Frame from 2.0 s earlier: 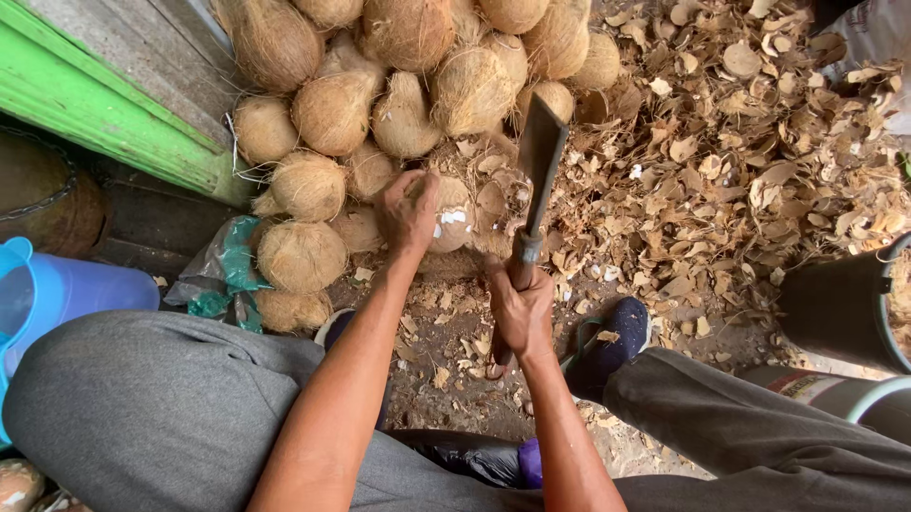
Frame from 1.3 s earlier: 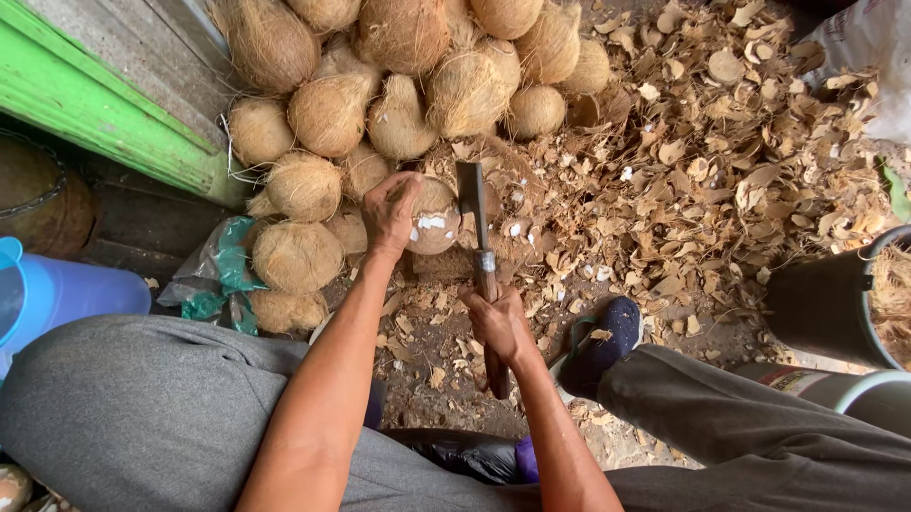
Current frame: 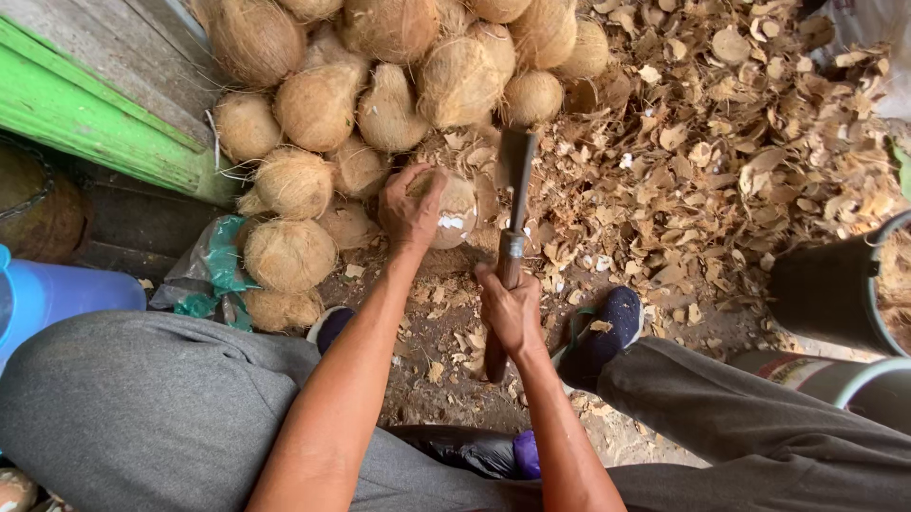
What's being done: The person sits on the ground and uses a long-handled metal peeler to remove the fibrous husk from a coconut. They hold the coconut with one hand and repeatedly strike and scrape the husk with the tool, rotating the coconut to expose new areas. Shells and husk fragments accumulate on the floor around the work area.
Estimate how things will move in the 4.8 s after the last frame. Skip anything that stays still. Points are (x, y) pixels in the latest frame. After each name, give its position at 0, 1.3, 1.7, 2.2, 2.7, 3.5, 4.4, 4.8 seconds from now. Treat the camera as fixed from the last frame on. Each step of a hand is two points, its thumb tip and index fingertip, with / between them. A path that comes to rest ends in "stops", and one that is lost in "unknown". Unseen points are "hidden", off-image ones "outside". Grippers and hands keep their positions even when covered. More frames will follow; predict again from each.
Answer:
partly shelled coconut with white patches: (446, 212) (430, 211) (433, 209) (436, 204) (434, 211) (434, 204) (418, 211) (425, 212)
wooden-handled metal cleaver: (511, 245) (509, 239) (522, 235) (485, 255) (505, 244) (494, 245) (508, 237) (497, 246)
left hand: (443, 169)/(433, 172) (406, 162)/(418, 182) (422, 162)/(419, 175) (420, 165)/(417, 174) (418, 163)/(416, 181) (411, 163)/(416, 172) (405, 175)/(396, 180) (423, 187)/(402, 186)
right hand: (482, 273)/(488, 295) (481, 269)/(488, 295) (480, 263)/(486, 291) (471, 278)/(469, 277) (473, 266)/(479, 285) (466, 275)/(474, 290) (481, 260)/(489, 285) (472, 278)/(483, 301)

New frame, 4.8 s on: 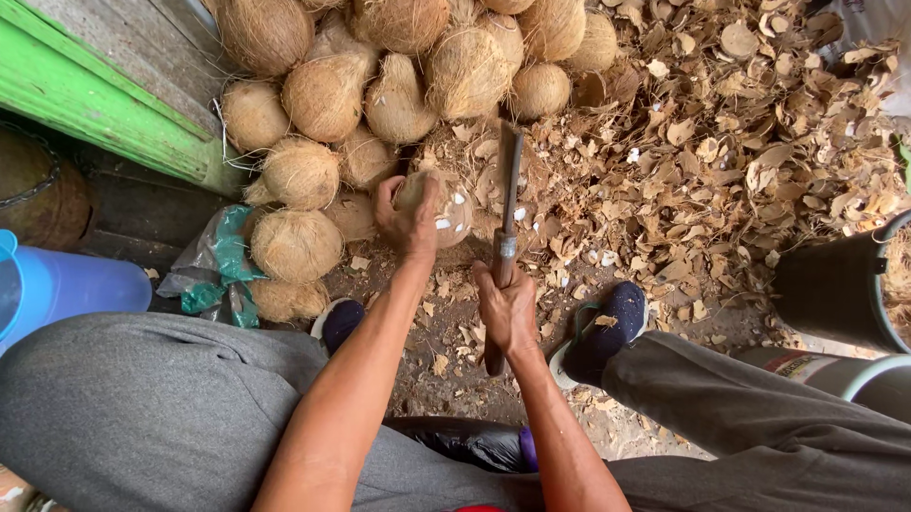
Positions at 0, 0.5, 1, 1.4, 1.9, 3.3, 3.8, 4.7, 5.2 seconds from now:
partly shelled coconut with white patches: (434, 209) (434, 213) (447, 212) (438, 217) (443, 212) (457, 206) (449, 209) (454, 199) (454, 197)
wooden-handled metal cleaver: (505, 245) (491, 262) (499, 267) (494, 261) (494, 272) (532, 237) (509, 249) (544, 246) (505, 251)
left hand: (432, 184)/(411, 183) (435, 184)/(413, 183) (458, 193)/(427, 181) (445, 200)/(417, 180) (449, 177)/(419, 171) (449, 161)/(443, 186) (449, 172)/(444, 168) (455, 153)/(444, 170) (448, 150)/(419, 153)
right hand: (480, 276)/(490, 300) (477, 288)/(485, 302) (477, 292)/(481, 302) (475, 288)/(485, 305) (474, 277)/(490, 295) (503, 266)/(503, 287) (483, 270)/(490, 290) (498, 259)/(502, 284) (475, 266)/(487, 285)

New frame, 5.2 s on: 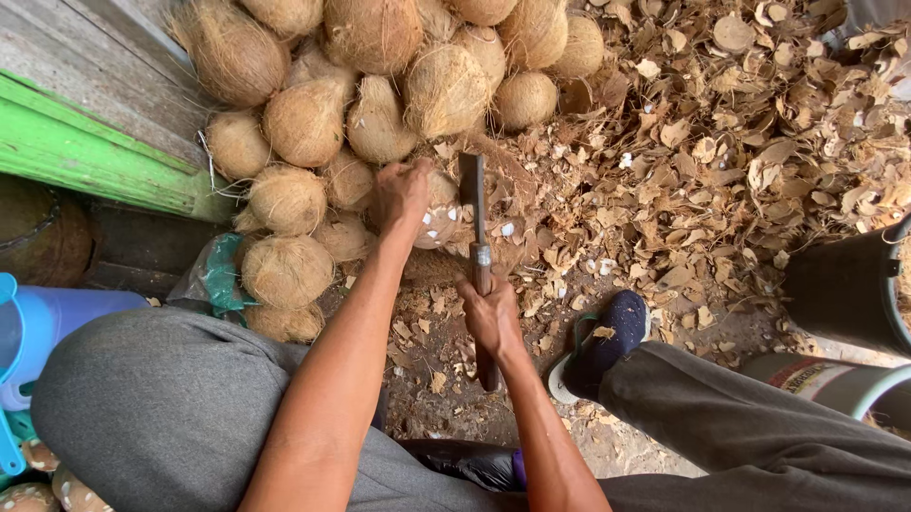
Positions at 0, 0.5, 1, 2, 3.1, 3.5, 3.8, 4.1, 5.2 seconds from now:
partly shelled coconut with white patches: (431, 209) (436, 209) (411, 217) (413, 219) (403, 219) (408, 217) (407, 213) (406, 221) (413, 222)
wooden-handled metal cleaver: (481, 260) (505, 246) (482, 261) (485, 252) (479, 252) (474, 255) (459, 266) (480, 254) (461, 271)
left hand: (421, 164)/(394, 168) (423, 162)/(418, 181) (398, 179)/(402, 196) (407, 177)/(396, 188) (383, 175)/(380, 190) (395, 172)/(384, 178) (399, 173)/(391, 182) (399, 174)/(393, 179) (414, 183)/(385, 196)
right hand: (452, 276)/(466, 295) (469, 272)/(482, 298) (463, 285)/(479, 297) (458, 276)/(464, 299) (451, 274)/(455, 292) (453, 282)/(451, 289) (441, 284)/(445, 298) (457, 277)/(458, 288) (453, 288)/(460, 307)

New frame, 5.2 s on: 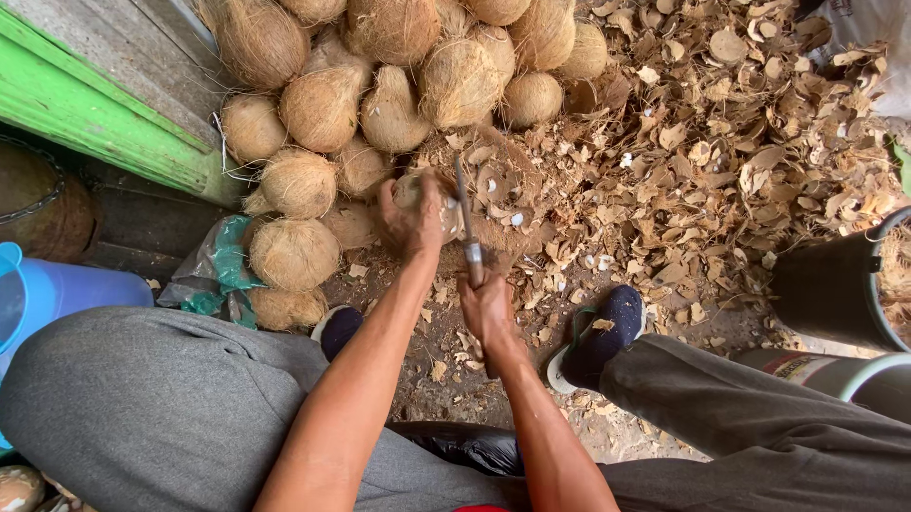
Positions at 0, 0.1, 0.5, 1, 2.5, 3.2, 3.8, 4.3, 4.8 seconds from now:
partly shelled coconut with white patches: (428, 208) (433, 210) (426, 207) (418, 208) (408, 215) stops
wooden-handled metal cleaver: (474, 257) (488, 261) (501, 260) (490, 270) (525, 237) (620, 238) (556, 222) (466, 213) (516, 229)
left hand: (433, 169)/(401, 181) (443, 174)/(404, 178) (428, 182)/(409, 170) (403, 159)/(396, 178) (384, 184)/(373, 199) (382, 188)/(370, 193) (385, 193)/(374, 197) (395, 199)/(373, 194) (400, 195)/(376, 193)
right hand: (465, 273)/(471, 292) (468, 282)/(472, 297) (484, 288)/(505, 299) (469, 295)/(486, 309) (494, 253)/(498, 268) (584, 238)/(586, 250) (542, 245)/(553, 249) (460, 238)/(465, 229) (499, 249)/(501, 255)

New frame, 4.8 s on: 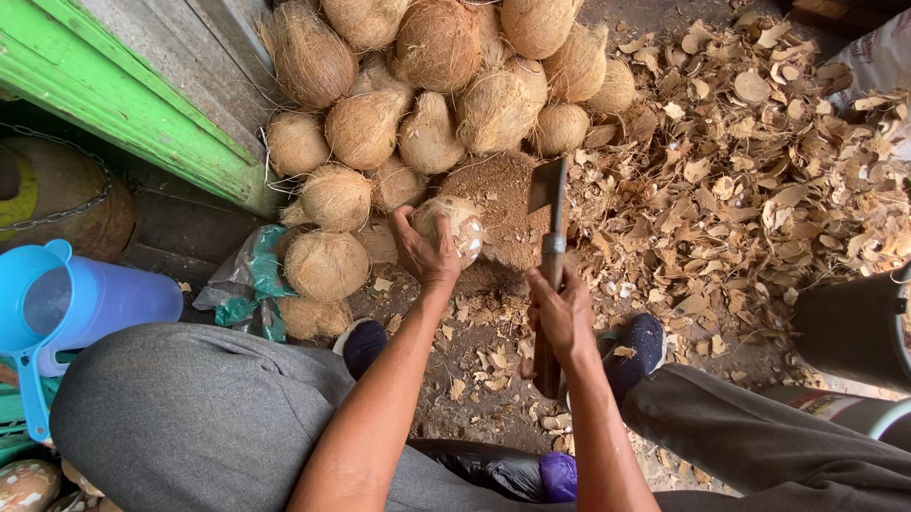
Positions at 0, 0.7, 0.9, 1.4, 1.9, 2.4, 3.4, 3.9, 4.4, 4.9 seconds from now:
partly shelled coconut with white patches: (447, 233) (449, 235) (446, 232) (452, 233) (448, 235) (450, 231) (475, 225) (489, 216) stops
wooden-handled metal cleaver: (552, 256) (560, 274) (516, 281) (605, 274) (595, 271) (522, 250) (533, 273) (576, 259) (578, 244) (596, 236)
left hand: (437, 215)/(413, 211) (438, 213)/(416, 208) (433, 212)/(413, 211) (453, 205)/(431, 191) (440, 207)/(414, 193) (444, 211)/(419, 195) (490, 208)/(454, 190) (492, 168)/(473, 180) (482, 168)/(484, 195) (482, 168)/(484, 197)
right hand: (534, 275)/(535, 281) (541, 292)/(543, 298) (504, 298)/(505, 303) (584, 286)/(586, 292) (571, 276)/(575, 282) (510, 268)/(512, 270) (517, 286)/(522, 295) (556, 270)/(559, 281) (557, 263)/(561, 281) (563, 260)/(562, 285)

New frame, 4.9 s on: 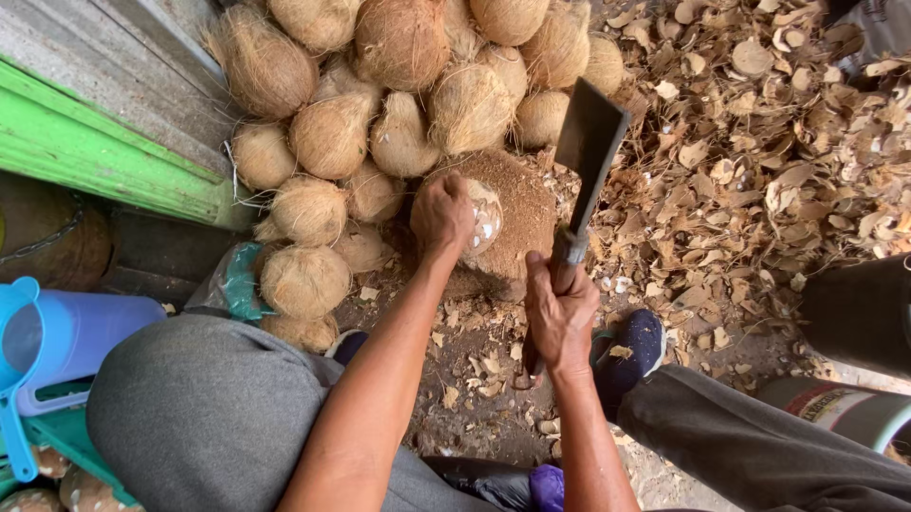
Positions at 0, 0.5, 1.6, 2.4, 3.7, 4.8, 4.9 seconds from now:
wooden-handled metal cleaver: (571, 242) (531, 261) (512, 267) (510, 282) (514, 268) (520, 274) (534, 260)
left hand: (451, 171)/(457, 202) (457, 172)/(464, 199) (446, 179)/(452, 204) (480, 190)/(438, 168) (468, 172)/(453, 182) (471, 177)/(454, 181) (472, 178)/(456, 184)
right hand: (537, 270)/(539, 296) (510, 271)/(510, 293) (497, 285)/(501, 307) (488, 289)/(496, 310) (494, 273)/(502, 302) (492, 287)/(502, 309) (512, 277)/(517, 297)

